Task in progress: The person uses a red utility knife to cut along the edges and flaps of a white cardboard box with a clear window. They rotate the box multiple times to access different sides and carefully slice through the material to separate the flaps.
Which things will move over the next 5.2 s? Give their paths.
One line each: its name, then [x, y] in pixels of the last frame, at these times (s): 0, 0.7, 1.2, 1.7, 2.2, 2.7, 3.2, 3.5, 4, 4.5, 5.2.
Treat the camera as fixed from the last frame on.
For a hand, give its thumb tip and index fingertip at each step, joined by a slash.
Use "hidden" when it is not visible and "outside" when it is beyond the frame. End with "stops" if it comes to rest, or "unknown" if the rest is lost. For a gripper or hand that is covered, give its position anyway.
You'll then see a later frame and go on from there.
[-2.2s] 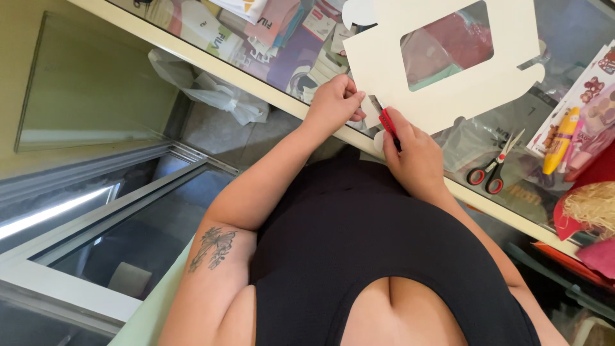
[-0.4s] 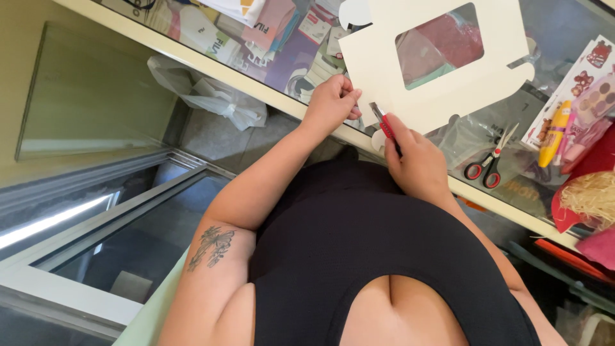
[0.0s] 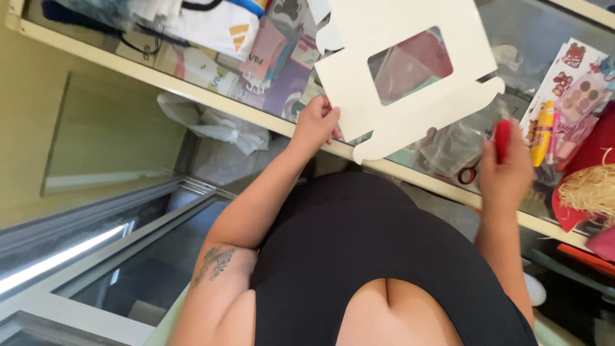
white cardboard box with clear window: [404, 53] [399, 36] [396, 27] [392, 25] [400, 23] [412, 79] [406, 82] [386, 79] [370, 90] [371, 94] [377, 95]
red utility knife: [503, 139] [526, 151] [535, 153] [423, 135] [447, 130] [488, 144] [452, 151] [423, 152] [409, 160] [411, 162] [417, 168]
left hand: [337, 111]/[337, 112] [336, 109]/[333, 111] [337, 109]/[326, 103] outside outside [366, 62]/[361, 29] [347, 78]/[341, 67] [324, 89]/[322, 84] [345, 116]/[353, 104] [352, 124]/[359, 118] [362, 139]/[365, 122]
right hand: [488, 142]/[514, 120] [512, 162]/[539, 140] [519, 161]/[566, 145] [412, 146]/[423, 122] [433, 141]/[444, 123] [476, 147]/[487, 129] [430, 155]/[448, 137] [399, 165]/[419, 135] [412, 160]/[411, 149] [420, 162]/[415, 153] [436, 169]/[413, 159]

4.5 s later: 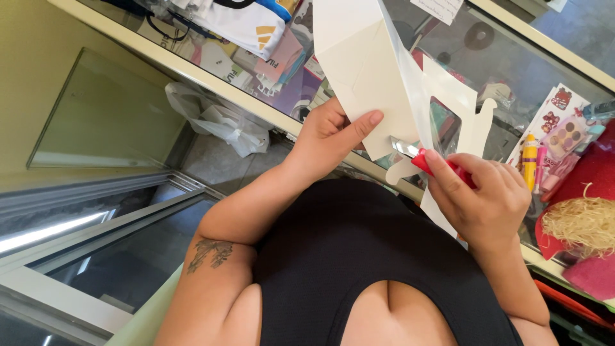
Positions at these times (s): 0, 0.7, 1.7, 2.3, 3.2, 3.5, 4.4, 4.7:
red utility knife: [425, 161] [430, 167] [436, 168] [442, 179] [397, 154] [386, 144] stops
left hand: [378, 117]/[383, 114] [383, 134]/[386, 119] [386, 137]/[386, 130] [380, 128]/[381, 112] [351, 108]/[348, 106] [350, 111]/[348, 110] [333, 111]/[319, 89] [319, 99]/[312, 87]
right hand: [432, 164]/[430, 152] [447, 170]/[428, 158] [454, 170]/[433, 160] [449, 179]/[455, 157] [388, 160]/[396, 139] [383, 152]/[387, 132] [371, 153]/[385, 117] [376, 150]/[385, 121]

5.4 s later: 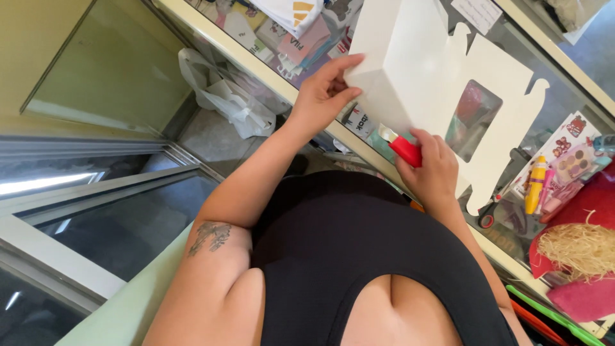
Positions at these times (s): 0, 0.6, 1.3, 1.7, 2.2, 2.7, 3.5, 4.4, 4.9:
white cardboard box with clear window: [437, 91] [474, 95] [509, 102] [518, 105] [520, 101] [529, 103] [536, 104] [610, 96] [614, 103]
red utility knife: [404, 148] [425, 157] [452, 152] [472, 152] [472, 153] [475, 151] [475, 149] [551, 128] [537, 135]
left hand: [358, 92]/[360, 60] [398, 94]/[398, 56] [443, 85]/[438, 90] [447, 116]/[452, 93] [475, 122]/[469, 91] [480, 82]/[465, 74] [468, 90]/[457, 79] [516, 65]/[521, 54] [516, 77]/[515, 63]
right hand: [402, 156]/[413, 131] [403, 166]/[445, 125] [431, 160]/[459, 109] [455, 161]/[468, 109] [452, 161]/[455, 108] [454, 163]/[456, 110] [455, 159]/[457, 109] [507, 130]/[549, 92] [499, 136]/[537, 98]

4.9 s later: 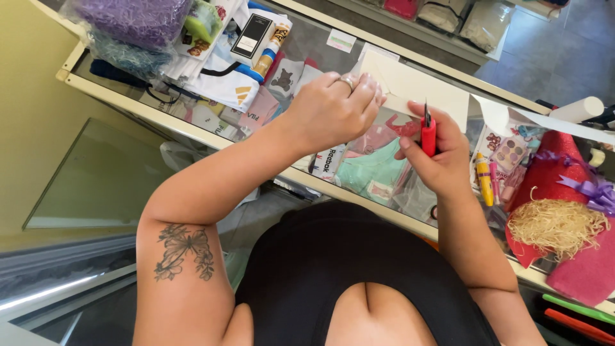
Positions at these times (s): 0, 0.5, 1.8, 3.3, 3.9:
white cardboard box with clear window: [456, 96] [454, 99] [448, 142] [439, 139] [438, 136]
red utility knife: [428, 133] [418, 138] [417, 205] [432, 191] [431, 188]
left hand: [378, 96]/[374, 88] [369, 103]/[371, 93] [394, 155]/[377, 129] [396, 173]/[405, 152] [397, 172]/[407, 152]
right hand: [403, 141]/[415, 107] [397, 142]/[407, 108] [393, 212]/[397, 183] [431, 203]/[432, 176] [433, 200]/[433, 174]

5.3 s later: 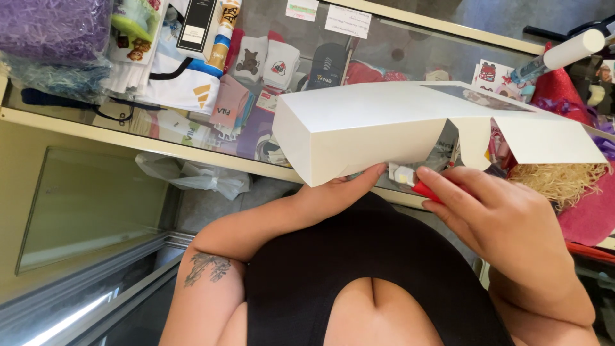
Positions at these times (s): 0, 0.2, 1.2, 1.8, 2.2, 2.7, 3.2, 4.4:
white cardboard box with clear window: [423, 120] [422, 120] [410, 115] [404, 113] [403, 113] [405, 112] [403, 111] [389, 105]
red utility knife: [425, 187] [424, 185] [427, 185] [427, 185] [427, 184] [430, 183] [442, 189] [395, 169]
left hand: [382, 168]/[387, 142] [382, 169]/[385, 142] [383, 169]/[389, 144] [383, 169]/[390, 148] [382, 171]/[388, 147] [381, 170]/[385, 142] [377, 167]/[375, 135] [362, 142]/[357, 120]
right hand: [431, 200]/[424, 173] [430, 199]/[425, 169] [433, 201]/[427, 168] [433, 203]/[426, 168] [434, 201]/[427, 168] [438, 198]/[430, 165] [448, 209]/[436, 170] [396, 181]/[384, 151]

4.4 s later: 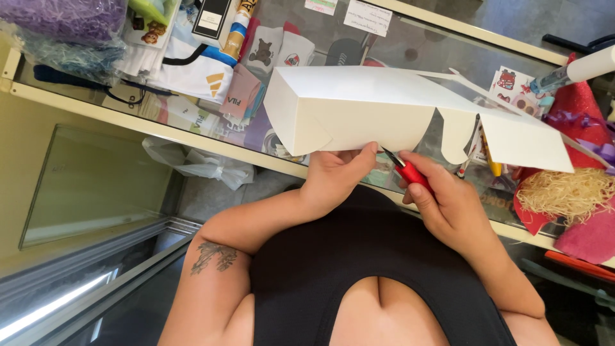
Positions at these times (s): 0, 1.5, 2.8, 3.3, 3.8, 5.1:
white cardboard box with clear window: [408, 108] [419, 106] [428, 103] [428, 90] [435, 84] [432, 85]
red utility knife: [410, 174] [426, 177] [427, 183] [421, 181] [423, 176] [425, 175]
left hand: [377, 144]/[374, 120] [384, 155]/[389, 135] [397, 138]/[394, 128] [409, 111]/[405, 111] [414, 112]/[413, 113] [407, 118]/[405, 100]
right hand: [410, 186]/[400, 155] [419, 180]/[432, 157] [446, 174]/[419, 160] [434, 165]/[404, 156] [438, 165]/[410, 150] [441, 165]/[412, 149]

